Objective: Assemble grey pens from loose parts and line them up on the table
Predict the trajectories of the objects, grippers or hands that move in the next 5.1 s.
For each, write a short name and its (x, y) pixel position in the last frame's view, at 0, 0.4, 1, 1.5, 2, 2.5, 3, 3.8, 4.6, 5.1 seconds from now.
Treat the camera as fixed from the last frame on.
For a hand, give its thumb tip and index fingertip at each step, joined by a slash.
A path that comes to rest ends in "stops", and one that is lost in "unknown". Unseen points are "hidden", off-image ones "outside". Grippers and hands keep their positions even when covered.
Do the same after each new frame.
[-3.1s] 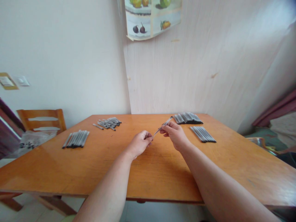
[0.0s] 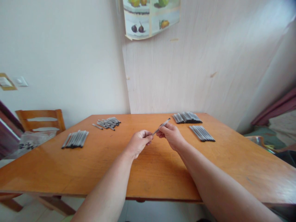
grey pen: (161, 127) (162, 126) (161, 126) (161, 125) (156, 126) (151, 129) (149, 133) (188, 118) hidden hidden
left hand: (154, 137)/(152, 136) (153, 134)/(152, 134) (153, 135)/(153, 136) (151, 132)/(151, 132) (145, 130)/(144, 130) (141, 129)/(139, 127) (140, 129)/(139, 126) (143, 131)/(140, 128) stops
right hand: (160, 128)/(160, 130) (161, 126)/(161, 128) (160, 127)/(161, 128) (160, 126)/(160, 128) (166, 123)/(165, 124) (163, 130)/(161, 130) (160, 139)/(160, 140) (195, 127)/(196, 130) (209, 137)/(211, 139) (208, 138)/(210, 139)

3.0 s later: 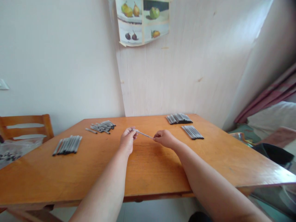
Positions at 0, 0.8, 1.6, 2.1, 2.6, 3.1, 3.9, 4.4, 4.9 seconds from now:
grey pen: (145, 135) (180, 120) hidden hidden hidden hidden hidden hidden hidden
right hand: (156, 140)/(155, 141) (187, 127)/(187, 130) (199, 136)/(200, 137) (198, 136)/(200, 138) (203, 133)/(201, 137) (200, 135)/(198, 139) (197, 134)/(195, 138) (188, 132)/(187, 136) (175, 141)/(175, 142)

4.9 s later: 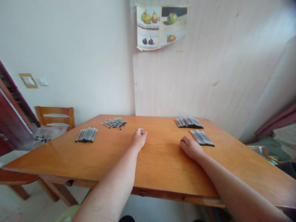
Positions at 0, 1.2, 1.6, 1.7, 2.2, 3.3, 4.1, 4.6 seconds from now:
bunch of grey pens: (86, 135) (87, 136) (88, 136) (89, 135) (105, 140) (133, 137) (133, 141) (133, 141)
left hand: (147, 133)/(145, 130) (98, 134)/(89, 131) (99, 135)/(92, 131) (98, 136)/(92, 131) (110, 145)/(107, 137) (143, 139)/(137, 133) (99, 165)/(96, 159) outside
right hand: (183, 143)/(182, 144) (181, 146)/(183, 149) (181, 146)/(183, 148) (181, 146)/(183, 148) (181, 145)/(183, 147) (182, 144)/(183, 145) (180, 147)/(181, 145) outside

